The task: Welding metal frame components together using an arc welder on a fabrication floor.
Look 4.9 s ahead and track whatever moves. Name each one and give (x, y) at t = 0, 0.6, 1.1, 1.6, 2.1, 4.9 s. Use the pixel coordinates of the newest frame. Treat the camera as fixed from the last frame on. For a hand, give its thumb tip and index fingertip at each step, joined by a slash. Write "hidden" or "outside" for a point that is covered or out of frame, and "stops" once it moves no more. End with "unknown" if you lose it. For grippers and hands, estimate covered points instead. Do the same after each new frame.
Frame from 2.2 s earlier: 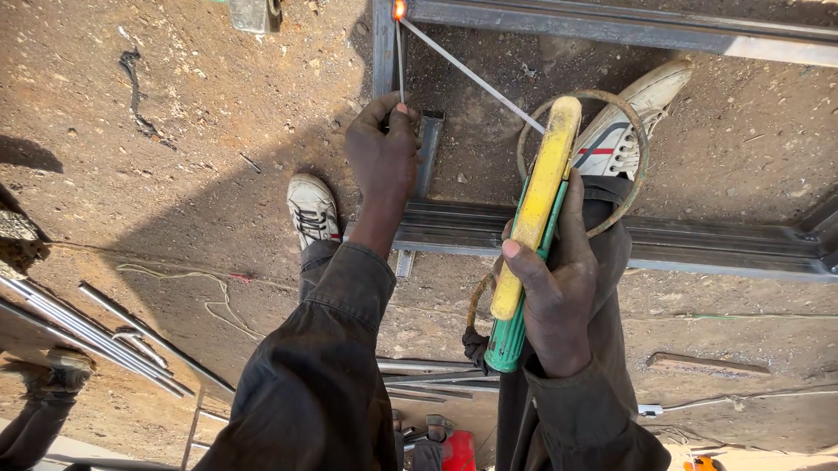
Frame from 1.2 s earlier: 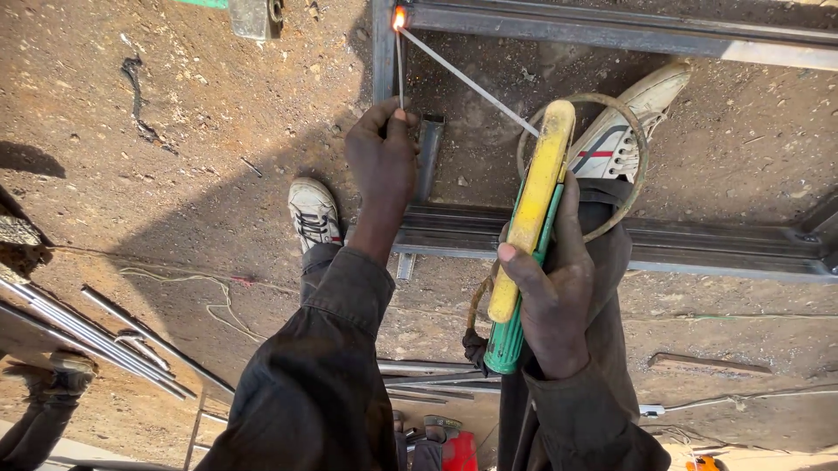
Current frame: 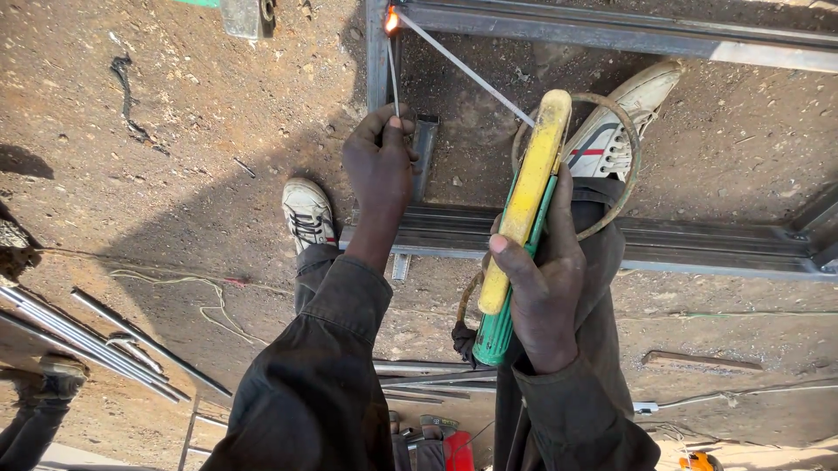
yellow and green electrode holder: (526, 224) (530, 222) (525, 222) (534, 226) outside hidden
short thin metal filler rod: (394, 79) (393, 78) (392, 78) (391, 88) (451, 102) hidden
left hand: (397, 119)/(407, 108) (396, 120)/(408, 109) (396, 117)/(406, 108) (390, 123)/(404, 115) (444, 143)/(447, 140) unknown
right hand: (498, 239)/(562, 170) (503, 239)/(569, 167) (497, 237)/(561, 167) (508, 238)/(573, 165) outside unknown

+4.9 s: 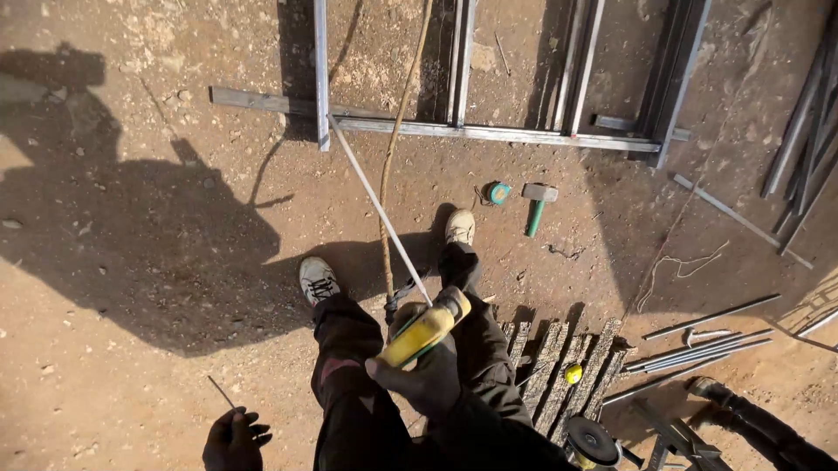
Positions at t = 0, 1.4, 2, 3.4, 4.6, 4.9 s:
yellow and green electrode holder: (422, 334) (409, 195) stops
short thin metal filler rod: (223, 394) (349, 229) (350, 223) stops
left hand: (237, 414)/(247, 413) (358, 244)/(366, 244) (358, 240)/(363, 240) (361, 238)/(364, 236) stops
right hand: (368, 362)/(394, 340) (390, 205)/(424, 179) (400, 197)/(417, 179) (395, 196)/(412, 178) (397, 199)/(418, 178) (397, 197)/(419, 177)

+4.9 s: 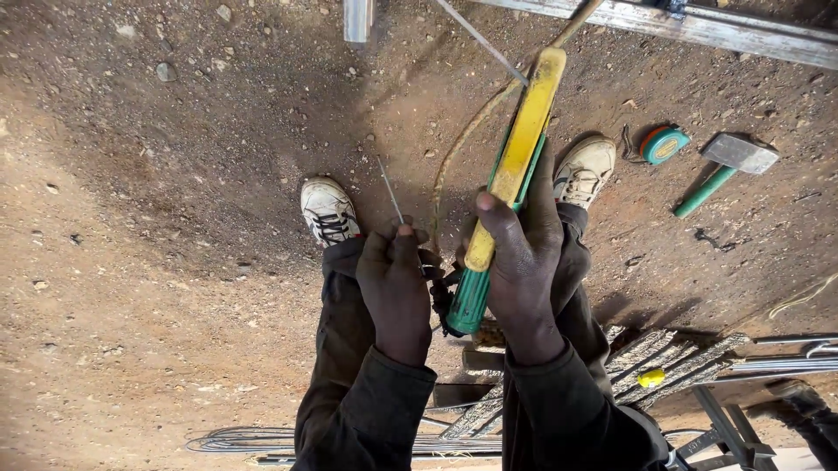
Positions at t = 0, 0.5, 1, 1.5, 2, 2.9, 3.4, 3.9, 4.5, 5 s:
yellow and green electrode holder: (509, 187) (497, 189) (498, 189) (494, 184) (496, 179) (493, 169) (487, 173) (493, 177) (495, 178) (484, 180)
right hand: (483, 201)/(541, 139) (473, 196)/(518, 135) (480, 194)/(530, 141) (469, 194)/(527, 138) (467, 186)/(536, 130) (459, 182)/(530, 124) (452, 185)/(522, 128) (454, 194)/(530, 131) (458, 193)/(531, 133) (438, 196)/(514, 134)

